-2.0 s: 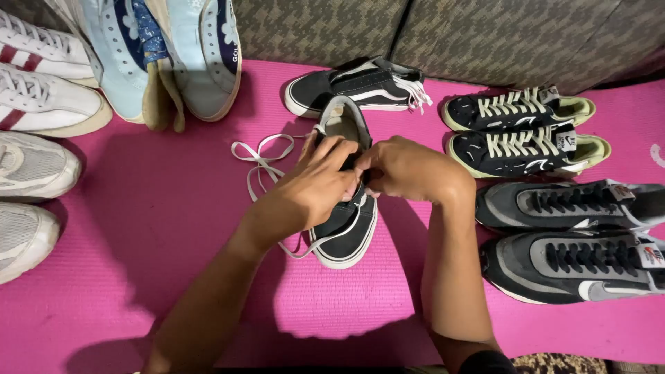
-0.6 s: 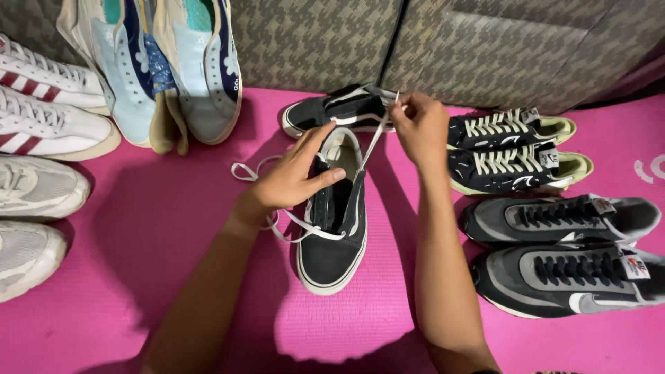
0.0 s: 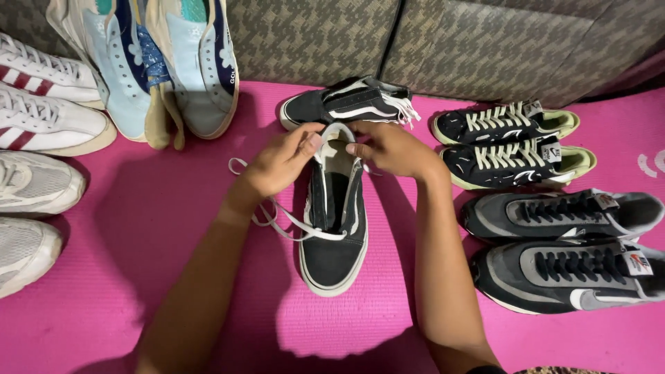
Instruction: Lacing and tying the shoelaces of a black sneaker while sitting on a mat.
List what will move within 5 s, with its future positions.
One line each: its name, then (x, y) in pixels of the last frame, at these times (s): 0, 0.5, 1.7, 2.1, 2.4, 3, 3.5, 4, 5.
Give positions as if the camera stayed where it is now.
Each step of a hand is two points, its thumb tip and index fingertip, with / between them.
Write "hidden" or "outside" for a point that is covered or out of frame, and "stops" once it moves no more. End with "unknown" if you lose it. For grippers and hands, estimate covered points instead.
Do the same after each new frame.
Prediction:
white shoelace: (296, 220) (293, 219) (331, 194) (332, 187) (325, 188) (327, 185) (325, 185) (324, 183) (329, 194)
left hand: (318, 138)/(324, 127) (298, 172)/(309, 142) (334, 97)/(334, 76) (345, 101)/(342, 85) (344, 99)/(341, 89) (347, 104)/(343, 88) (323, 95)/(318, 83) (329, 98)/(318, 80) (330, 150)/(340, 146)
right hand: (346, 148)/(341, 134) (374, 178)/(360, 165) (367, 92)/(370, 81) (360, 91)/(366, 74) (351, 94)/(356, 85) (352, 89)/(365, 72) (396, 108)/(440, 51) (369, 84)/(406, 33) (350, 92)/(351, 101)

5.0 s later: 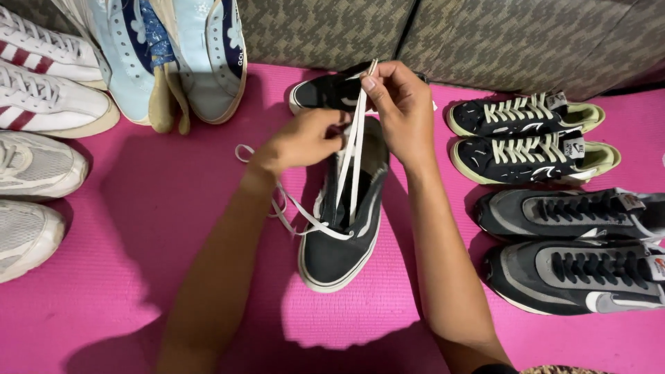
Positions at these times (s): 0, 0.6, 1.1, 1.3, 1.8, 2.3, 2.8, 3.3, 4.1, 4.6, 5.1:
white shoelace: (341, 187) (362, 182) (378, 170) (379, 164) (343, 176) (342, 188) (368, 175) (400, 146) (350, 166) (340, 185) (374, 171)
left hand: (341, 139)/(350, 136) (365, 147)/(383, 136) (396, 137)/(416, 107) (390, 135)/(408, 112) (355, 137)/(362, 95) (364, 140)/(376, 140) (361, 152)/(367, 172) (397, 156)/(407, 130) (366, 148)/(375, 109) (349, 110)/(363, 109) (373, 151)/(367, 177)
right hand: (365, 77)/(366, 87) (475, 64)/(469, 69) (504, 45)/(497, 40) (495, 48)/(489, 45) (376, 130)/(367, 134) (376, 169)/(366, 181) (447, 68)/(432, 65) (488, 53)/(484, 49) (406, 143)/(389, 146) (374, 189)/(360, 195) (401, 113)/(392, 114)

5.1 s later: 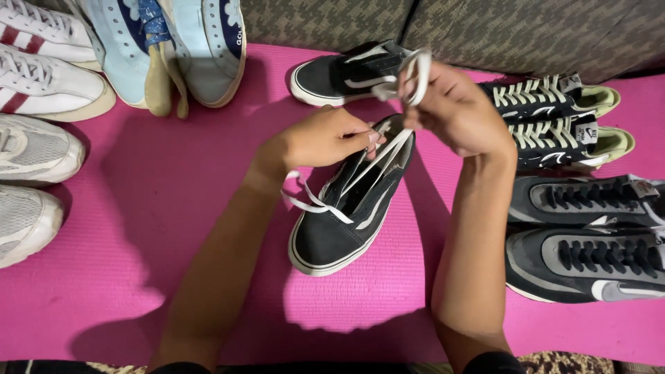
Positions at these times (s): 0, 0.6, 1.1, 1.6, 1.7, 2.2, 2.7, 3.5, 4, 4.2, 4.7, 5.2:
black sneaker with white stripe: (350, 199) (350, 200) (350, 200) (354, 204) (354, 204) (360, 209) (360, 208) (360, 207) (362, 204) (361, 203) (361, 205) (355, 206)
white shoelace: (379, 156) (424, 135) (408, 135) (392, 148) (392, 149) (412, 170) (410, 174) (434, 150) (438, 146) (442, 144) (449, 146) (448, 142)
left hand: (378, 136)/(371, 163) (377, 140)/(369, 164) (382, 129)/(384, 132) (354, 177)/(323, 200) (339, 209)/(323, 235) (320, 225)/(312, 213) (334, 222)/(325, 218) (352, 252)/(314, 196) (350, 248)/(323, 199) (351, 245)/(324, 197) (348, 245)/(326, 199) (343, 266)/(324, 198)
right hand: (408, 95)/(399, 96) (519, 39)/(518, 49) (439, 54)/(434, 61) (394, 86)/(386, 92) (392, 91)/(378, 93) (407, 132)/(410, 135) (408, 133)/(406, 135) (489, 55)/(473, 65) (550, 38)/(529, 42) (571, 45)/(565, 33) (594, 55)/(583, 52) (575, 49)/(562, 45)

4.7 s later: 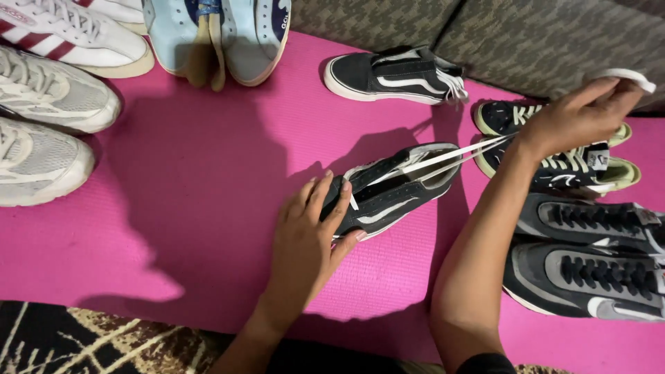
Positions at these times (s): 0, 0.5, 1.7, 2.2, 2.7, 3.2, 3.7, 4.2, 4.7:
black sneaker with white stripe: (382, 193) (377, 193) (382, 172) (382, 167) (382, 167) (382, 167) (379, 158) (379, 158) (382, 163)
white shoelace: (468, 152) (467, 148) (496, 108) (527, 112) (350, 165) (320, 175) stops
left hand: (363, 231)/(349, 183) (355, 251)/(349, 181) (401, 225)/(374, 162) (406, 164)/(419, 170) (325, 208)/(354, 212) (324, 100)/(304, 101) (371, 119)/(377, 100) (375, 131)/(376, 108) (371, 149)/(354, 147)
right hand: (620, 80)/(609, 77) (602, 73)/(590, 69) (608, 53)/(605, 55) (630, 83)/(628, 86) (335, 136)/(336, 142) (392, 90)/(392, 78) (399, 100)/(394, 90) (403, 99)/(394, 92) (392, 98)/(384, 94)

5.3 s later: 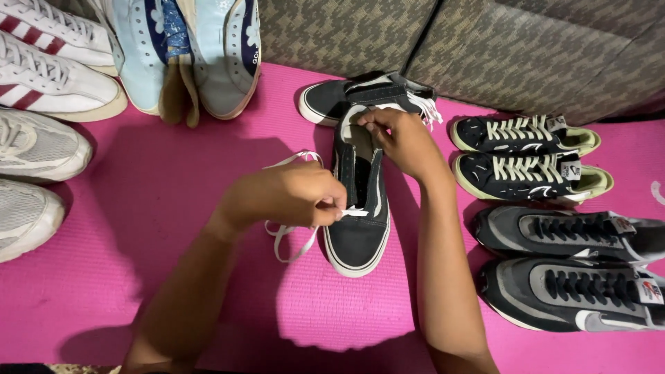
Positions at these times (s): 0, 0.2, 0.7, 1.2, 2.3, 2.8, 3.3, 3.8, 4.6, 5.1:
white shoelace: (301, 223) (328, 195) (306, 205) (308, 208) (354, 203) (364, 204) (365, 203) (360, 204) (365, 209) (364, 210)
left hand: (330, 219)/(321, 229) (343, 203)/(335, 204) (337, 180)/(324, 190) (336, 189)/(329, 200) (356, 185)/(346, 196) (359, 181)/(357, 189) (361, 182)/(358, 188) (361, 187)/(361, 190) (367, 192)/(373, 197) (365, 182)/(369, 190)
right hand: (364, 125)/(357, 124) (366, 126)/(359, 123) (388, 116)/(379, 106) (350, 197)/(350, 176) (432, 230)/(432, 209) (438, 239)/(432, 210) (456, 233)/(460, 213) (424, 221)/(441, 204) (380, 199)/(383, 182) (372, 180)/(363, 175)

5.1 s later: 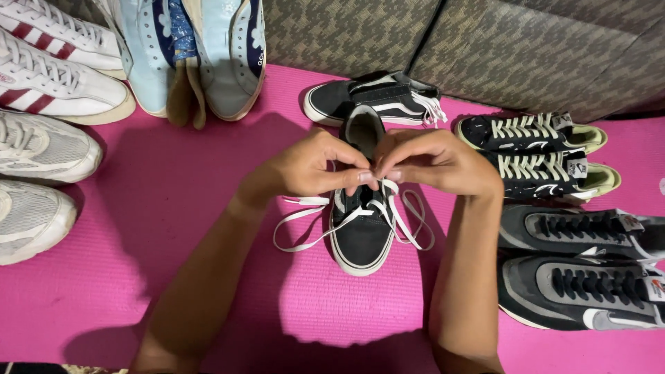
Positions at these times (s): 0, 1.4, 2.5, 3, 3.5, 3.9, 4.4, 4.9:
left hand: (369, 180)/(373, 188) (347, 179)/(353, 177) (353, 189)/(365, 178) (363, 196)/(361, 197) (351, 208)/(357, 206) (334, 212)/(338, 215) (341, 210)/(335, 207) (349, 209)/(344, 205)
right hand: (376, 179)/(367, 174) (350, 199)/(333, 201) (370, 172)/(367, 172) (408, 88)/(402, 93) (380, 171)/(366, 164) (370, 195)/(360, 188) (372, 189)/(361, 184) (379, 191)/(360, 185)

